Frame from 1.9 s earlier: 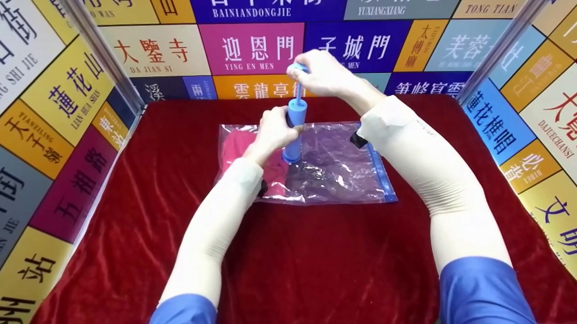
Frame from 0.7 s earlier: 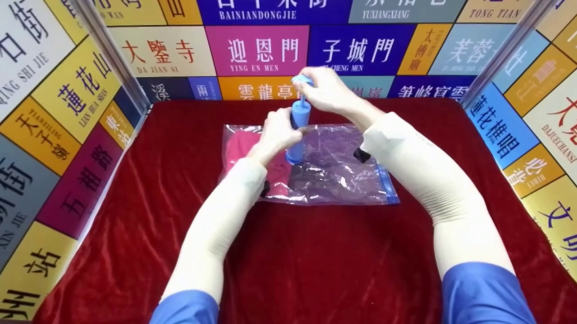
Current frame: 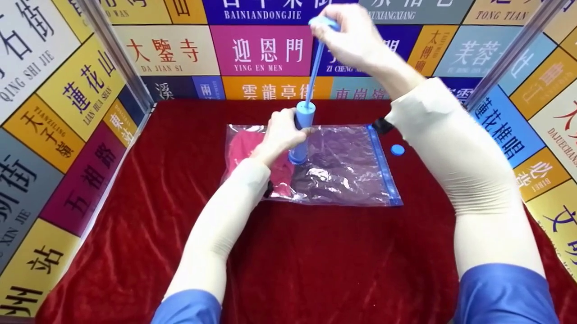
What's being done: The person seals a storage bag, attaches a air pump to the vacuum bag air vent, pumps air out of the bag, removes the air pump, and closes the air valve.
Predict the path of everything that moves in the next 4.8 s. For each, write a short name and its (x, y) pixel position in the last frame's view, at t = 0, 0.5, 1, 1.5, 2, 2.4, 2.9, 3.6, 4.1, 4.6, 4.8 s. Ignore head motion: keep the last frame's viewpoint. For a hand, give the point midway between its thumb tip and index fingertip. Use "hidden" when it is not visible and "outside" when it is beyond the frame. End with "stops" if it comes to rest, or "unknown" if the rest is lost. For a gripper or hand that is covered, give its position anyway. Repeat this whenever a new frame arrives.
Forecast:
right hand: (320, 31) (321, 25) (318, 42) (313, 69) (307, 87) (308, 96) (307, 87) (316, 43) (327, 24) stops

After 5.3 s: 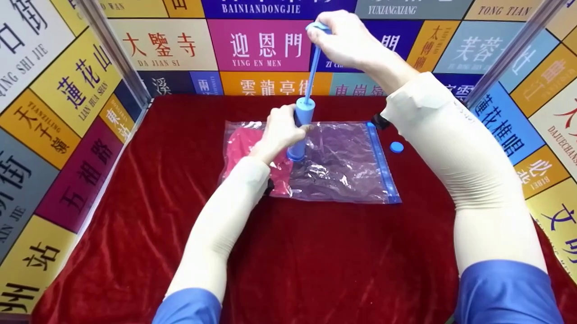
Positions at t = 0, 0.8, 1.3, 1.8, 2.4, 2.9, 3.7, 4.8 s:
right hand: (320, 33) (309, 69) (307, 91) (304, 94) (309, 55) (309, 28) (315, 12) (306, 49)

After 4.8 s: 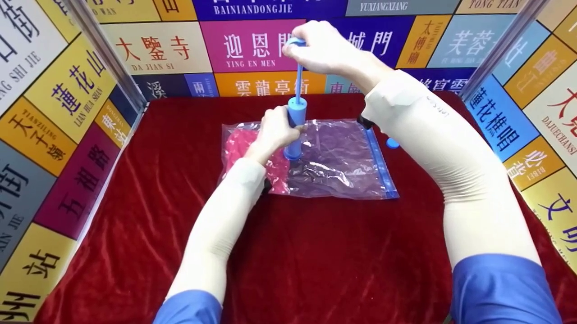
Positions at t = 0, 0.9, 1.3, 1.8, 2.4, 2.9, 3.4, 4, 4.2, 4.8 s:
left hand: (304, 122) (304, 121) (303, 121) (303, 121) (303, 122) (303, 120) (303, 123) (303, 122) (304, 122) (295, 143)
right hand: (299, 48) (298, 88) (296, 95) (296, 89) (299, 88) (298, 92) (299, 91) (296, 96) (297, 98) (297, 104)

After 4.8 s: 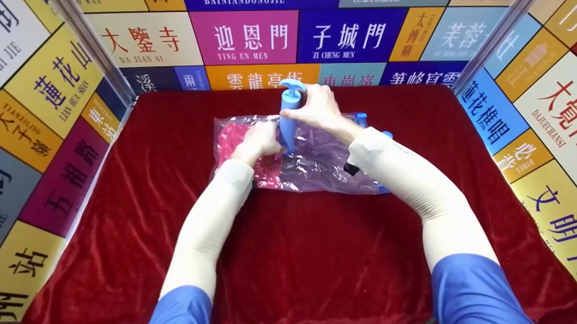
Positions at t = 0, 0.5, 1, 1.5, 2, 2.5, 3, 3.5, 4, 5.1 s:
right hand: (290, 97) (289, 97) (291, 101) (292, 109) (286, 101) (290, 104) (293, 106) (292, 102) (290, 99) (293, 104)

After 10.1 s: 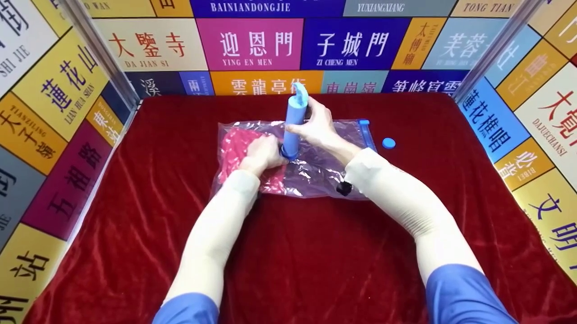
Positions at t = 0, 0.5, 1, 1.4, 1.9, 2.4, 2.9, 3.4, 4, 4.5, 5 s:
blue hand air pump: (294, 122) (300, 107) (315, 110) (333, 108) (362, 109) (397, 109) (416, 109) (436, 111) (448, 116) stops
right hand: (296, 112) (304, 96) (318, 96) (335, 94) (365, 94) (400, 94) (421, 95) (440, 100) (452, 102) (451, 109) (447, 115)

